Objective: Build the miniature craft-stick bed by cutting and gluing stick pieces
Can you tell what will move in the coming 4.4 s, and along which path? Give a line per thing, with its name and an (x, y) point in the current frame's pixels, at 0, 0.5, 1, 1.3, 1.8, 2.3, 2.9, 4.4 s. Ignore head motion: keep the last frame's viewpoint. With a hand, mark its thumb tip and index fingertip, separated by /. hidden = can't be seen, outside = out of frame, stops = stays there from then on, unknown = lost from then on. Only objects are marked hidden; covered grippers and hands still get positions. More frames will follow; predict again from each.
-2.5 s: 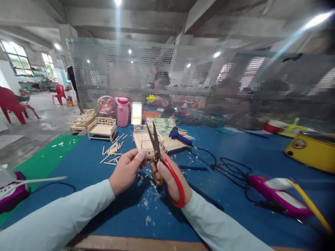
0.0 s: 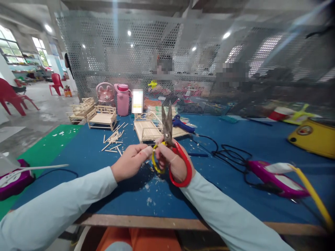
red and yellow handled scissors: (170, 148) (169, 148) (170, 146) (169, 148) (179, 145) (178, 143) (169, 149) (158, 159)
short wooden stick piece: (153, 148) (154, 147) (154, 146) (153, 147) hidden hidden (146, 143) (148, 141)
left hand: (154, 147)/(146, 160) (154, 151)/(153, 164) (157, 149)/(158, 151) (153, 149)/(155, 150) (154, 148)/(156, 152) (151, 147)/(157, 153) (147, 138)/(147, 149) (148, 141)/(146, 146)
right hand: (157, 144)/(157, 144) (153, 150)/(155, 142) (154, 146)/(159, 139) (152, 148)/(158, 140) (160, 147)/(164, 140) (159, 141)/(158, 145) (158, 147)/(158, 145) (155, 165)/(146, 156)

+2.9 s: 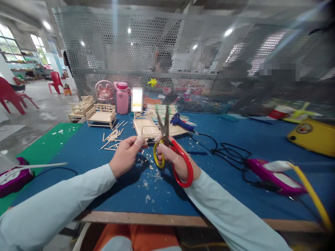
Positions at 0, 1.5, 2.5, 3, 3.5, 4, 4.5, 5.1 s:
red and yellow handled scissors: (168, 146) (157, 156) (155, 152) (158, 153) (162, 149) (168, 147) (166, 146) (176, 141)
short wooden stick piece: (145, 141) (147, 138) (146, 140) (149, 142) (152, 145) (150, 148) (150, 144) (140, 147)
left hand: (146, 136)/(146, 147) (147, 139)/(145, 143) (145, 141)/(146, 145) (146, 146)/(147, 150) (149, 144)/(149, 147) (153, 151)/(153, 148) (151, 143)/(150, 146) (140, 145)/(136, 149)
right hand: (157, 145)/(158, 143) (154, 162)/(145, 153) (142, 157)/(150, 153) (146, 156)/(154, 156) (151, 147)/(153, 150) (152, 147)/(151, 152) (152, 143)/(155, 151) (163, 140)/(167, 142)

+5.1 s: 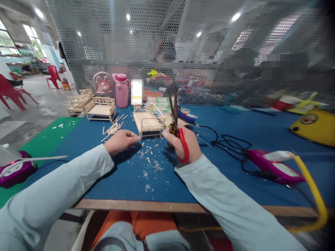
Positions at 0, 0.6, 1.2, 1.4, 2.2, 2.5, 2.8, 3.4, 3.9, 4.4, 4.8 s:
red and yellow handled scissors: (176, 132) (172, 132) (170, 135) (167, 136) (177, 131) (179, 133) (177, 135) (158, 143) (157, 144) (157, 144) (177, 132)
short wooden stick piece: hidden hidden (146, 139) (152, 141) (156, 137) (155, 138) (155, 138) (147, 124) (149, 125) (150, 126) (151, 134)
left hand: (140, 138)/(137, 142) (135, 139)/(137, 137) (144, 140)/(144, 143) (150, 142)/(151, 143) (155, 140)/(159, 136) (155, 140)/(155, 138) (155, 139)/(154, 146) (146, 122)/(145, 136) (148, 124)/(143, 139) (149, 126)/(143, 139) (153, 130)/(147, 146)
right hand: (163, 132)/(167, 134) (160, 135)/(164, 136) (157, 137)/(161, 138) (154, 139)/(157, 140) (156, 137)/(157, 135) (157, 137)/(161, 136) (156, 137)/(160, 136) (148, 141)/(147, 145) (151, 144)/(148, 149) (150, 141)/(153, 157) (158, 132)/(159, 138)

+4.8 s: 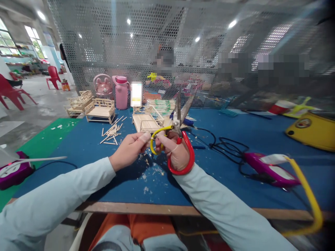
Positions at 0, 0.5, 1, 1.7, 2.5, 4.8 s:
red and yellow handled scissors: (175, 135) (176, 135) (167, 140) (153, 146) (153, 147) (229, 171)
short wooden stick piece: (150, 136) (154, 139) (148, 138) (146, 129) (146, 128) (137, 144)
left hand: (152, 132)/(146, 148) (155, 139)/(157, 141) (149, 131)/(147, 143) (145, 127)/(140, 141) (145, 126)/(138, 141) (135, 146)/(136, 146)
right hand: (157, 134)/(158, 140) (153, 140)/(156, 138) (152, 138)/(152, 145) (145, 146)/(146, 152) (147, 148)/(145, 154) (231, 175)/(242, 184)

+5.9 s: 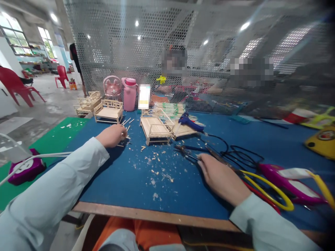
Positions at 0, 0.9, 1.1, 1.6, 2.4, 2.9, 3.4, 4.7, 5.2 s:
blue-handled cutting pliers: (193, 155) (182, 128) (188, 144) (180, 145) (175, 150) (168, 152) (162, 153) (169, 152) (165, 154)
thin wooden stick: (127, 129) (152, 134) (156, 144) (157, 139) (159, 143) (157, 143) (139, 129) (157, 141) (156, 141)
left hand: (124, 137)/(125, 138) (163, 139)/(154, 148) (168, 146)/(160, 154) (159, 143)/(163, 146) (161, 146)/(162, 154) (159, 144)/(151, 156) (138, 129)/(139, 137) (161, 147)/(154, 155) (157, 141)/(147, 153)
right hand: (200, 160)/(197, 162) (187, 143)/(183, 144) (179, 168)/(163, 143) (186, 160)/(173, 138) (182, 163)/(167, 145) (174, 160)/(167, 143) (174, 161)/(165, 143) (177, 162)/(163, 147) (173, 160)/(163, 147)

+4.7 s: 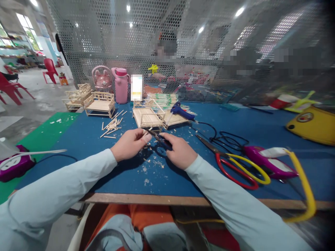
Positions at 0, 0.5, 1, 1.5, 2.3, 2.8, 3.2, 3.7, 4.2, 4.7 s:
blue-handled cutting pliers: (161, 141) (158, 143) (157, 140) (161, 143) (161, 140) (170, 131) (169, 131) (164, 131) (168, 131) (162, 137)
thin wooden stick: (149, 130) (147, 131) (147, 129) (140, 125) (145, 131) (141, 131) (145, 143) (149, 143) (155, 143) (148, 127)
left hand: (152, 136)/(147, 145) (148, 131)/(139, 143) (148, 129)/(138, 142) (140, 121)/(135, 136) (148, 133)/(143, 145) (143, 135)/(137, 143) (144, 144)/(139, 147) (154, 149)/(147, 152) (156, 146)/(147, 155) (147, 129)/(144, 141)
right hand: (169, 150)/(156, 137) (165, 149)/(156, 137) (166, 146)/(160, 133) (170, 150)/(156, 139) (171, 151)/(156, 131) (166, 139)/(164, 133) (166, 139)/(164, 133) (155, 142)/(156, 140) (155, 142)/(157, 136) (163, 148)/(154, 133)

